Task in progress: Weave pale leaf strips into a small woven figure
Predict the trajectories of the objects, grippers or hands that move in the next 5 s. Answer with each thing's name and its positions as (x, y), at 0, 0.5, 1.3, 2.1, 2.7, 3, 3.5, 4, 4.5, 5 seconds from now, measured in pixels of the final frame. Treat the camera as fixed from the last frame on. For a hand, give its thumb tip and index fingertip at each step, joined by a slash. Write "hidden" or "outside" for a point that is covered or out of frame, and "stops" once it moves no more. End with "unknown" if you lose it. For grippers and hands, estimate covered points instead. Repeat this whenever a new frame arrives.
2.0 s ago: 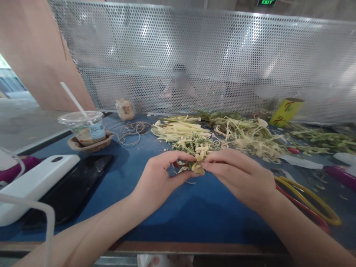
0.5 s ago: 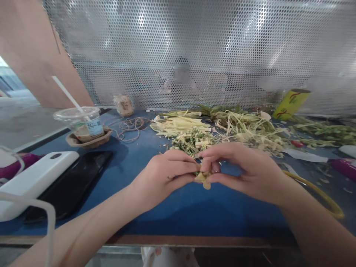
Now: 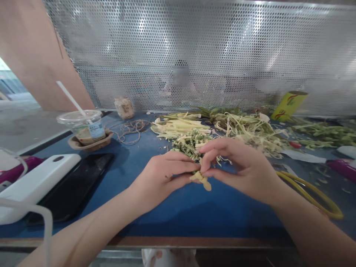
small woven leaf figure: (200, 177) (201, 166) (195, 156) (200, 153) (201, 153) (197, 162) (195, 164) (197, 169) (194, 168) (193, 173)
left hand: (198, 176)/(205, 174) (192, 169)/(200, 162) (190, 160)/(190, 154) (195, 170)/(193, 185) (189, 166)/(183, 178) (187, 161)/(184, 173) (186, 158)/(179, 171) (193, 161)/(180, 178) (189, 157)/(185, 168) (198, 164)/(200, 169)
right hand: (210, 169)/(203, 151) (207, 153)/(203, 152) (195, 162)/(191, 147) (198, 163)/(198, 148) (200, 159)/(202, 151) (194, 170)/(188, 154) (193, 169)/(192, 164) (190, 174)/(197, 172) (199, 153)/(198, 158) (198, 160)/(202, 167)

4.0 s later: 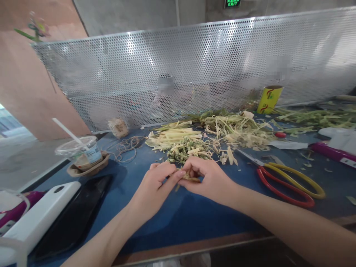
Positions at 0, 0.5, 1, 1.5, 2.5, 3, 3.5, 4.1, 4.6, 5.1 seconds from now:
small woven leaf figure: (187, 177) (185, 176) (184, 180) (185, 174) (179, 170) (184, 169) (188, 165) (192, 175) (188, 174) (183, 164)
left hand: (182, 170)/(174, 187) (179, 167)/(177, 177) (188, 171)/(192, 176) (188, 170)/(190, 180) (184, 172)/(183, 181) (186, 174)/(174, 147) (194, 181)/(178, 153) (189, 183)/(181, 202) (175, 166)/(176, 187) (194, 173)/(188, 170)
right hand: (182, 182)/(188, 179) (186, 161)/(187, 166) (187, 168)/(192, 174) (190, 160)/(196, 167) (198, 175)/(209, 181) (188, 180)/(179, 162) (184, 166)/(187, 168) (187, 182)/(192, 180) (190, 167)/(188, 174) (188, 158)/(183, 168)

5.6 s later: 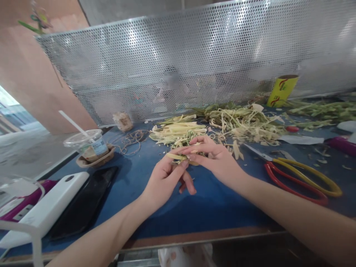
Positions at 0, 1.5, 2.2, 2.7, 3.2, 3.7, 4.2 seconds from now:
small woven leaf figure: (186, 157) (182, 162) (188, 164) (194, 177) (198, 181) (198, 182) (197, 177)
left hand: (190, 159)/(193, 150) (189, 165)/(193, 172) (184, 169)/(183, 158) (195, 187)/(183, 211) (199, 199)/(172, 227) (197, 180)/(184, 198) (188, 171)/(174, 196)
right hand: (191, 154)/(184, 152) (194, 170)/(204, 177) (189, 171)/(186, 164) (193, 183)/(190, 180) (196, 186)/(197, 185) (192, 183)/(200, 189) (195, 176)/(196, 184)

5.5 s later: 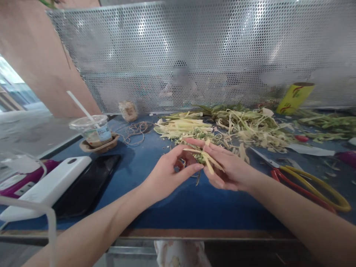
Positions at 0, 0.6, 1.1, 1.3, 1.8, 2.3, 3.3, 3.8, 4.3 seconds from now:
small woven leaf figure: (204, 156) (201, 159) (202, 160) (202, 159) (200, 166) (201, 173) (196, 168) (193, 155) (189, 151)
left hand: (203, 167)/(201, 155) (201, 166)/(201, 169) (201, 169)/(201, 172) (201, 170)/(201, 170) (199, 173)/(200, 169) (200, 178)/(207, 176) (203, 176)/(200, 153) (201, 164)/(196, 158) (195, 146)/(190, 146)
right hand: (205, 146)/(187, 141) (198, 159)/(192, 159) (198, 162)/(199, 164) (200, 161)/(199, 159) (209, 163)/(198, 156) (205, 175)/(202, 165) (201, 171)/(195, 140) (201, 161)/(196, 137) (192, 163)/(196, 161)

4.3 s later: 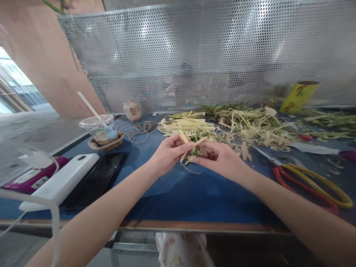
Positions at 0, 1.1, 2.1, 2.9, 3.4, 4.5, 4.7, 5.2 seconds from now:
pale pointed leaf wing pieces: (245, 151) (245, 151) (245, 151) (245, 151) (245, 151) (245, 148) (246, 140) (241, 127)
left hand: (198, 143)/(193, 143) (200, 148)/(190, 138) (200, 152)/(189, 136) (190, 139)/(192, 136) (192, 145)/(190, 133) (196, 146)/(192, 136) (197, 149)/(194, 139) (198, 154)/(195, 140)
right hand: (195, 160)/(198, 158) (200, 156)/(205, 158) (202, 156)/(204, 159) (208, 151)/(203, 152) (205, 156)/(198, 145) (246, 146)/(253, 151) (248, 141)/(251, 146) (243, 129)/(247, 130)

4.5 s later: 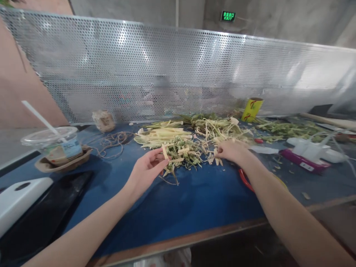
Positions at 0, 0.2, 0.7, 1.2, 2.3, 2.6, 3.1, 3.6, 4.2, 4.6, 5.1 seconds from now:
small woven leaf figure: (168, 158) (169, 160) (172, 165) (165, 170) (168, 178) stops
pale pointed leaf wing pieces: (218, 156) (218, 148) (213, 138) (177, 159) (177, 167) (177, 172) (177, 178) (178, 179) (182, 181) (182, 176) (181, 175)
left hand: (173, 159)/(170, 149) (175, 162)/(172, 151) (175, 166)/(173, 152) (178, 165)/(177, 156) (177, 164)/(172, 157) (181, 169)/(171, 167) (178, 167)/(171, 164) (179, 167)/(172, 168) (179, 167)/(166, 171) (180, 169)/(176, 170) (177, 164)/(171, 169)
right hand: (219, 154)/(224, 158) (220, 149)/(223, 154) (215, 139)/(218, 139) (181, 162)/(182, 161) (182, 170)/(180, 168) (180, 167)/(182, 170) (182, 166)/(177, 164) (181, 165)/(181, 166) (184, 165)/(179, 164) (183, 162)/(179, 160) (181, 164)/(175, 161)

